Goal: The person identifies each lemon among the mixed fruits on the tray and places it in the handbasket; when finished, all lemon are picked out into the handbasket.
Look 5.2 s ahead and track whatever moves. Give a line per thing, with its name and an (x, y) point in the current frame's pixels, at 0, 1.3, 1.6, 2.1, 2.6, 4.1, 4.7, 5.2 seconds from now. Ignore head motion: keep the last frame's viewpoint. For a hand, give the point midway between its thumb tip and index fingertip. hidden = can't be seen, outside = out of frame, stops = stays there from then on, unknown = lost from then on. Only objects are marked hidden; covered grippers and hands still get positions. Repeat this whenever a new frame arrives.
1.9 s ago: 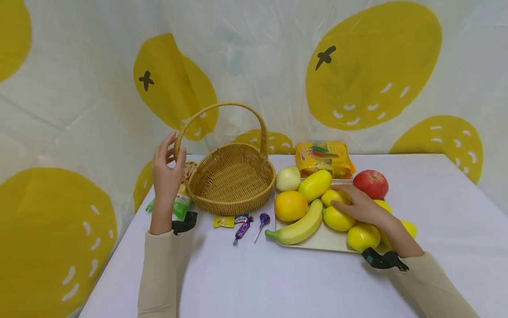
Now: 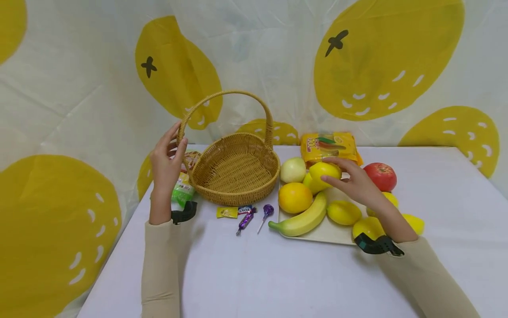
yellow lemon: (325, 173) (238, 181) (235, 182) (234, 186) (229, 187) stops
right hand: (328, 169) (240, 178) (235, 180) (236, 185) (241, 183) (334, 203) (341, 214) (339, 204)

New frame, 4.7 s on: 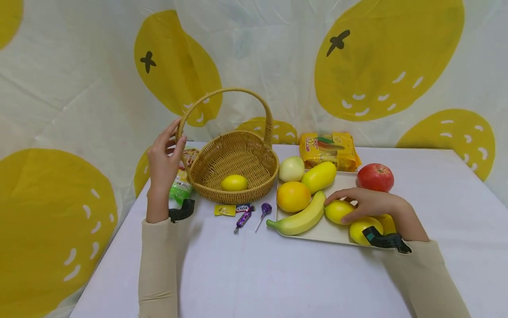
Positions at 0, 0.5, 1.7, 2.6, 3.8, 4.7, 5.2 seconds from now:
yellow lemon: (341, 212) (339, 204) (264, 173) (242, 185) stops
right hand: (340, 214) (338, 204) (263, 170) (249, 178) (268, 198) (338, 215) (360, 234)

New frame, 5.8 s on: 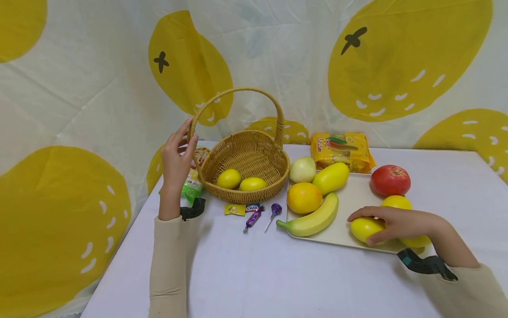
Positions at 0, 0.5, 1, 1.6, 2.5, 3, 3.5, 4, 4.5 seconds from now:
yellow lemon: (367, 230) (339, 217) (295, 193) (267, 170) (258, 185) stops
right hand: (364, 232) (337, 217) (293, 191) (264, 168) (266, 180) (272, 183) (304, 193) (353, 197) (385, 197)

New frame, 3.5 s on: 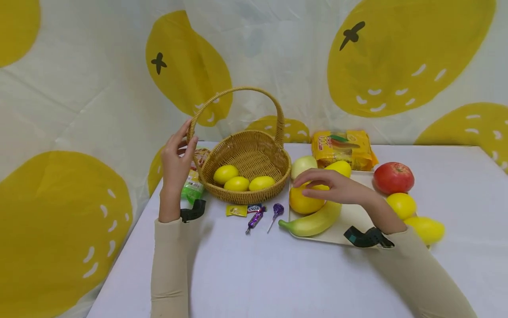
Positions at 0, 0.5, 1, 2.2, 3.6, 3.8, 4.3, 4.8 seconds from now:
yellow lemon: (400, 206) (400, 206) (400, 206) (388, 212) (296, 172) (277, 172) (252, 177) (254, 180)
right hand: (306, 192) (356, 196) (388, 195) (387, 212) (296, 172) (278, 172) (250, 176) (253, 179)

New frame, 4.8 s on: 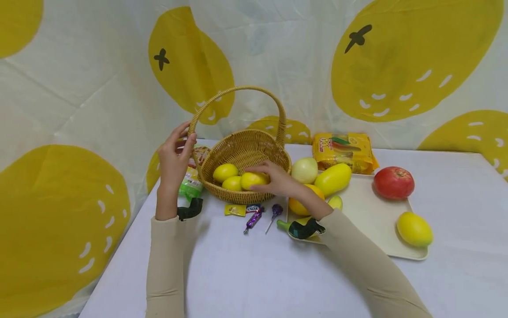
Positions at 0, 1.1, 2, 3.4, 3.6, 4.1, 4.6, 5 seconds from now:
large yellow lemon: (414, 229) (414, 229) (414, 229) (414, 233) (412, 231) (385, 221) (351, 203) (318, 190)
right hand: (252, 180) (270, 191) (357, 203) (412, 230) (409, 229) (385, 219) (354, 203) (321, 189)

